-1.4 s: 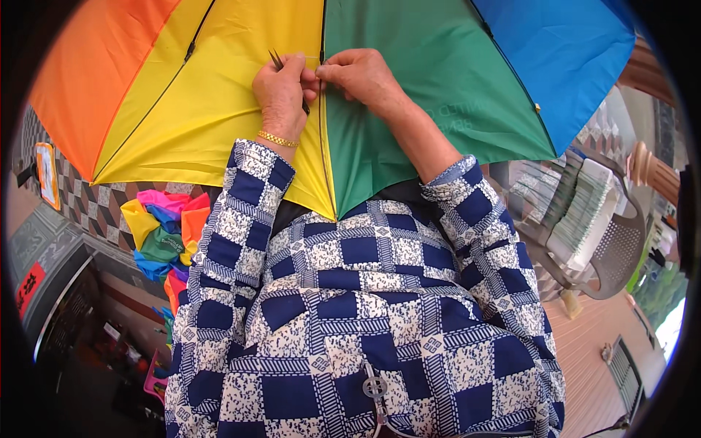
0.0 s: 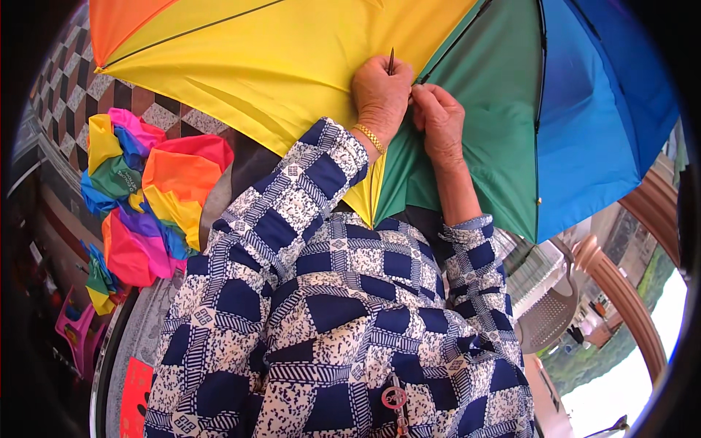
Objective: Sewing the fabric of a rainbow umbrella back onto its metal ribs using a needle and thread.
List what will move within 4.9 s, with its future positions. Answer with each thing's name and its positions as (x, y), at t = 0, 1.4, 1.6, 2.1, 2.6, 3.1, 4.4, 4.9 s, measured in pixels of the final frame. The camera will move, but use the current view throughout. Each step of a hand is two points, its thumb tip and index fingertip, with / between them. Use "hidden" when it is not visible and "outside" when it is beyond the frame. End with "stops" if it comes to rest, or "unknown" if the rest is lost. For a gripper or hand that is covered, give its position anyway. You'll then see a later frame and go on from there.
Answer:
rainbow umbrella: (383, 88) (401, 96) (401, 98) (411, 105) (414, 105) (415, 109) (422, 99) (425, 98)
black thread snips: (391, 66) (387, 67) (391, 69) (386, 65) (387, 74) (387, 75) (379, 81) (421, 81)
sewing needle with thread: (413, 90) (411, 88) (413, 85) (423, 96) (424, 83) (423, 74) (579, 142) (546, 145)
left hand: (403, 65)/(404, 80) (405, 64)/(399, 74) (407, 66)/(402, 74) (413, 66)/(406, 74) (415, 70)/(405, 75) (415, 69)/(409, 76) (405, 60)/(397, 68) (423, 83)/(428, 73)
right hand: (418, 88)/(411, 96) (416, 88)/(409, 92) (414, 86)/(408, 92) (436, 105)/(437, 107) (432, 97)/(431, 94) (435, 78)/(433, 74) (592, 147)/(589, 139) (547, 153)/(540, 152)

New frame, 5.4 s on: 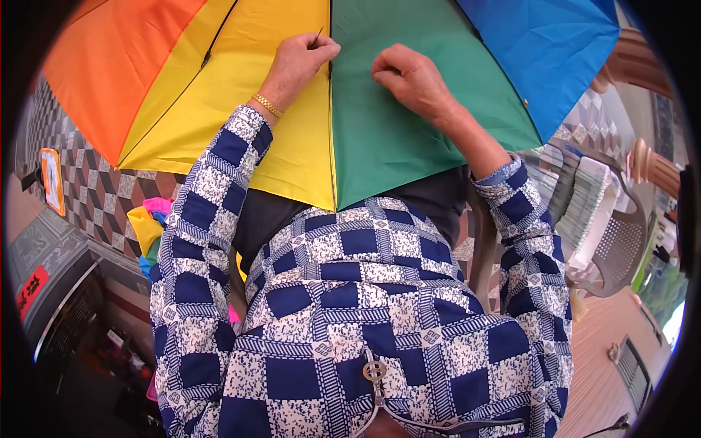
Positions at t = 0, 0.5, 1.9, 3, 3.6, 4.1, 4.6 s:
rainbow umbrella: (334, 77) (334, 77) (329, 89) stops
black thread snips: (317, 41) (301, 45) (322, 64) (311, 45) (284, 69) (321, 70) (314, 76)
sewing needle with thread: (371, 71) (325, 61) (397, 31) (333, 57) (331, 53) (413, 27) (454, 41)
left hand: (338, 47)/(333, 52) (325, 50)/(322, 53) (321, 68)/(315, 55) (331, 52)/(326, 55) (302, 45)/(301, 51) (324, 68)/(321, 61) (321, 78)/(317, 66)
right hand: (379, 71)/(380, 68) (328, 63)/(325, 57) (398, 37)/(394, 37) (336, 75)/(329, 68) (335, 50)/(332, 48) (414, 28)/(411, 28) (465, 49)/(455, 44)

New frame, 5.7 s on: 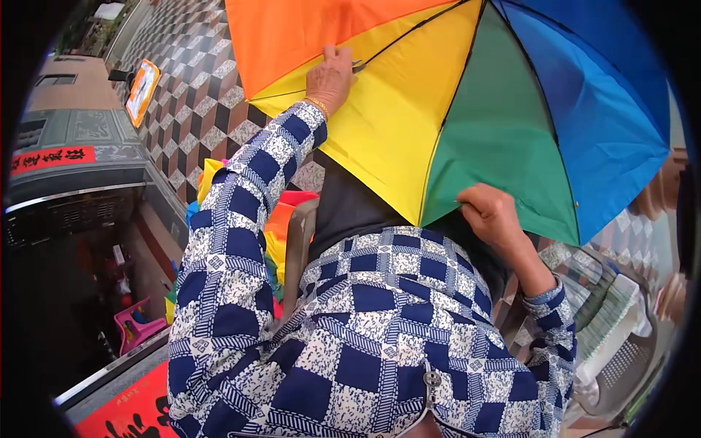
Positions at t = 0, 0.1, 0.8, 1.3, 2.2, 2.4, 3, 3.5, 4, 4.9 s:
rainbow umbrella: (460, 99) (462, 99) (460, 146) (433, 130) stops
black thread snips: (356, 67) (355, 69) (338, 119) (415, 80) (416, 79) (416, 81) (416, 78) (417, 83) (416, 85) (421, 81)
sewing needle with thread: (458, 203) (483, 194) (501, 287) (506, 143) (452, 89) (449, 89) (445, 82) (442, 79) (449, 82) (477, 83)
left hand: (352, 72)/(345, 60) (348, 70)/(342, 57) (337, 120)/(332, 115) (425, 89)/(418, 94) (434, 83)/(433, 86) (434, 82)/(434, 86) (436, 76)/(433, 79) (434, 75)/(431, 78) (431, 75)/(430, 78) (437, 78)/(435, 82)
right hand: (468, 209)/(466, 202) (488, 205)/(488, 199) (504, 291)/(503, 288) (508, 151)/(503, 147) (463, 93)/(461, 93) (460, 89)/(458, 88) (459, 83)/(458, 83) (466, 87)/(465, 86) (462, 87)/(461, 78) (486, 80)/(485, 80)

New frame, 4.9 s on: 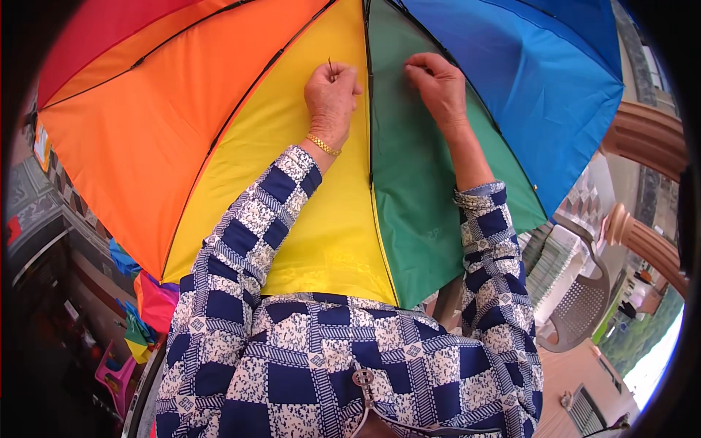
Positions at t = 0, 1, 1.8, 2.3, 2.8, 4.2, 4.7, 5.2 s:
black thread snips: (332, 73) (323, 74) (330, 63) (315, 81) (317, 78) (332, 66) (320, 60) (353, 67)
sewing needle with thread: (403, 68) (368, 73) (361, 66) (344, 66) (348, 65) (366, 61) (423, 61) (485, 50)
left hand: (353, 67)/(350, 72) (345, 70)/(342, 73) (352, 63)/(349, 66) (333, 65)/(329, 69) (338, 64)/(335, 70) (357, 66)/(353, 70) (350, 58)/(343, 60) (358, 75)/(354, 60)
right hand: (415, 63)/(413, 63) (382, 77)/(381, 73) (370, 68)/(369, 65) (381, 87)/(380, 81) (381, 89)/(381, 83) (386, 69)/(385, 69) (433, 62)/(428, 58) (488, 56)/(482, 55)

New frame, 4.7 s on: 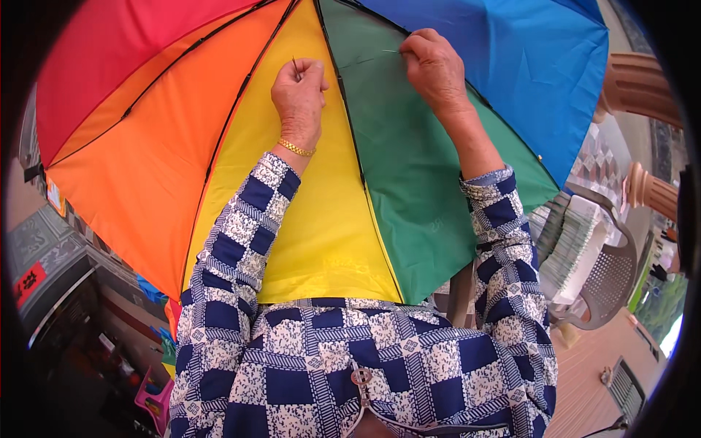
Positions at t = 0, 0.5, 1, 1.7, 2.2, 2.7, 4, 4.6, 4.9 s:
rainbow umbrella: (334, 126) (326, 133) (323, 126) (323, 126) (326, 130) (326, 130) (338, 109) (408, 127) (343, 66)
black thread snips: (297, 72) (331, 73) (324, 40) (296, 69) (338, 64) (321, 68) outside outside outside
sewing needle with thread: (396, 51) (455, 26) (349, 73) (345, 53) (418, 31) (455, 37) hidden hidden hidden
left hand: (324, 65)/(319, 68) (337, 79)/(330, 66) (342, 50)/(335, 53) (317, 43)/(314, 50) (340, 68)/(335, 61) (330, 75)/(319, 66) outside unknown
right hand: (406, 50)/(401, 48) (459, 31)/(453, 32) (362, 78)/(356, 72) (357, 49)/(351, 47) (420, 38)/(415, 37) (474, 22)/(468, 18) (450, 290)/(447, 279) (515, 224)/(517, 223) (538, 164)/(538, 161)

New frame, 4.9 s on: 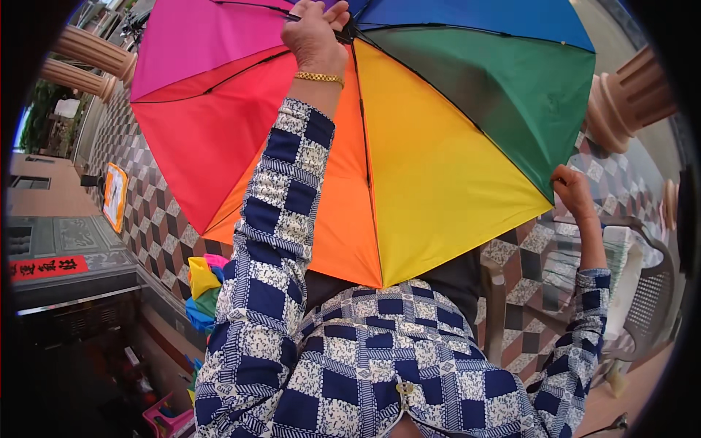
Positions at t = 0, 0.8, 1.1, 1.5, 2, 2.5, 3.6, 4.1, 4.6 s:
rainbow umbrella: (367, 104) (361, 147) (363, 164) (365, 175) (364, 177) (368, 170) (368, 166) (372, 159) (372, 161)
black thread snips: (323, 26) (346, 125) (342, 156) (357, 150) (361, 155) (356, 152) (337, 172) stops
sewing needle with thread: hidden hidden hidden hidden hidden hidden (390, 157) (369, 147) (369, 148)
left hand: outside (344, 102)/(349, 101) (350, 140)/(353, 143) (361, 158)/(351, 159) (362, 161)/(350, 161) (357, 161)/(348, 161) (341, 154)/(343, 158) stops
right hand: (558, 182)/(557, 178) (543, 158)/(541, 154) (542, 161)/(539, 157) (544, 163)/(542, 160) (547, 165)/(544, 160) (547, 165)/(543, 161) (399, 154)/(394, 151) (378, 150)/(380, 151) (379, 147)/(380, 148)

